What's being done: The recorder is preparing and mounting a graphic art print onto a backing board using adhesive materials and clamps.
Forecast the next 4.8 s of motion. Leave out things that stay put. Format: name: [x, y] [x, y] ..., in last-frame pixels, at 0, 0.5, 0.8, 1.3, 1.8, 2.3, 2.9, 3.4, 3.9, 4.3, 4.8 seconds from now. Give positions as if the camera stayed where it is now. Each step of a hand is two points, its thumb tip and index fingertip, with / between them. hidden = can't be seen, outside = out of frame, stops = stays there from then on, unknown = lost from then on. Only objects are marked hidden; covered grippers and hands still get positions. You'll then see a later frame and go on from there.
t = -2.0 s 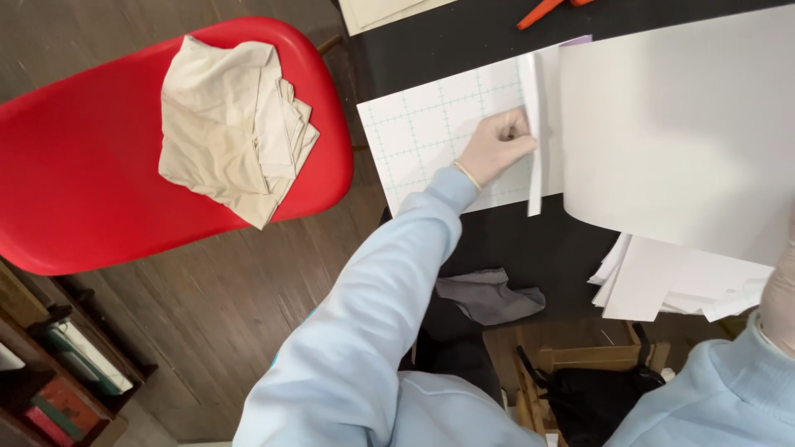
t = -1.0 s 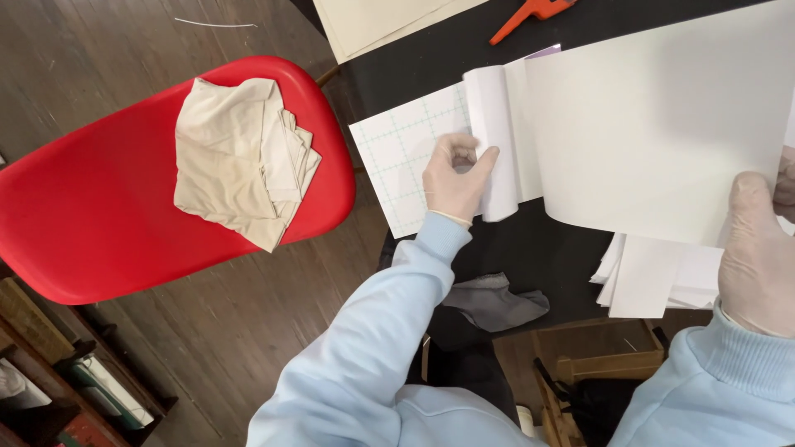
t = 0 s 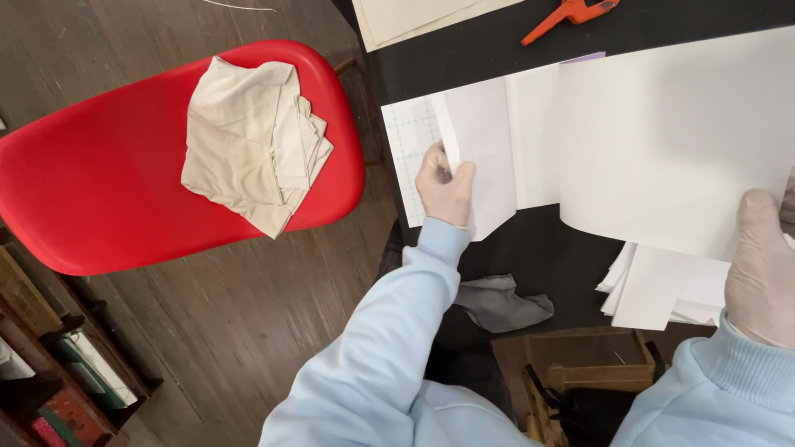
white release paper with grid backing: [470, 151] [477, 151] [478, 156] [474, 160] [459, 167] [449, 177] [480, 173] [468, 179] [451, 183] [428, 189] [430, 183]
large white art print sheet: [676, 143] [674, 153] [672, 158] [680, 163] [684, 162] [684, 168] [682, 169] [686, 163] [684, 161] [676, 159] [669, 155]
left hand: [469, 164]/[451, 175] [483, 164]/[463, 168] [465, 166]/[449, 174] [447, 167]/[435, 176] [424, 170]/[410, 177] [407, 184]/[396, 151] [481, 137]/[442, 78] [455, 143]/[435, 137] [425, 144]/[410, 148] [404, 145]/[388, 145] [390, 147]/[413, 139]
right hand: [752, 196]/[766, 182] [751, 214]/[754, 216] [748, 210]/[755, 211] [753, 216]/[751, 215] [755, 216]/[757, 219] [761, 217]/[751, 206] [746, 217]/[761, 213] [749, 216]/[760, 214] [747, 211]/[762, 209] [743, 209]/[748, 206] [732, 205]/[745, 200]

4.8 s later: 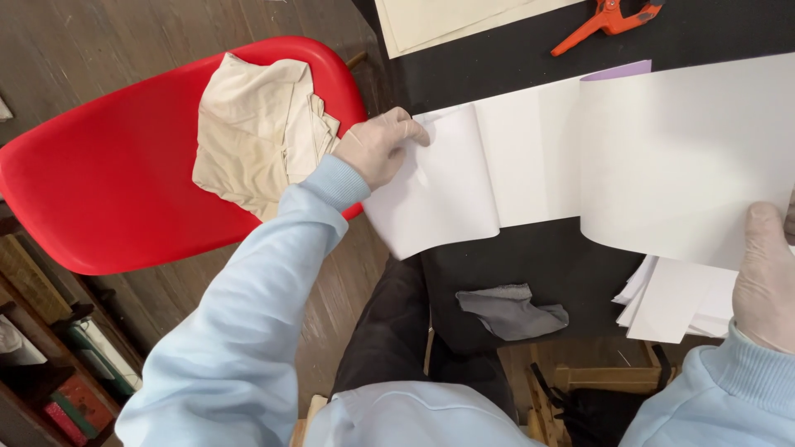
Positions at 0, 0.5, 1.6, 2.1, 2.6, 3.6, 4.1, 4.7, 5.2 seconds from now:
white release paper with grid backing: [437, 186] [450, 183] [427, 198] [429, 183] [441, 173] [402, 207] [406, 205] [416, 192] [414, 194]
left hand: [397, 149]/[421, 141] [437, 151]/[412, 134] [404, 159]/[400, 136] [402, 162]/[410, 112] [427, 174]/[412, 140] [399, 180]/[386, 131] [392, 176]/[387, 133] [414, 167]/[405, 143] [409, 172]/[403, 144]
right hand: [755, 214]/[769, 208] [764, 214]/[774, 212] [772, 215]/[791, 205] [776, 216]/[779, 211] [768, 211]/[771, 207] [777, 211]/[776, 194] [783, 208]/[779, 192] [776, 209]/[776, 194] [777, 211]/[774, 194]

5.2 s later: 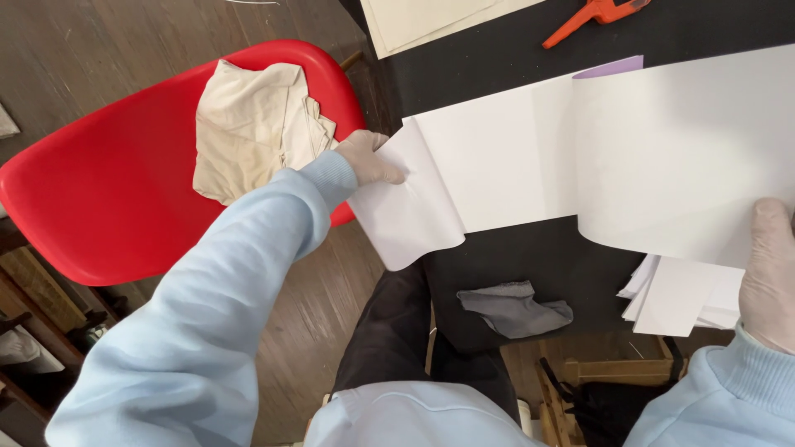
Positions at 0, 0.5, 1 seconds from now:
left hand: [401, 179]/[396, 151] [390, 187]/[394, 145] [383, 207]/[384, 164]

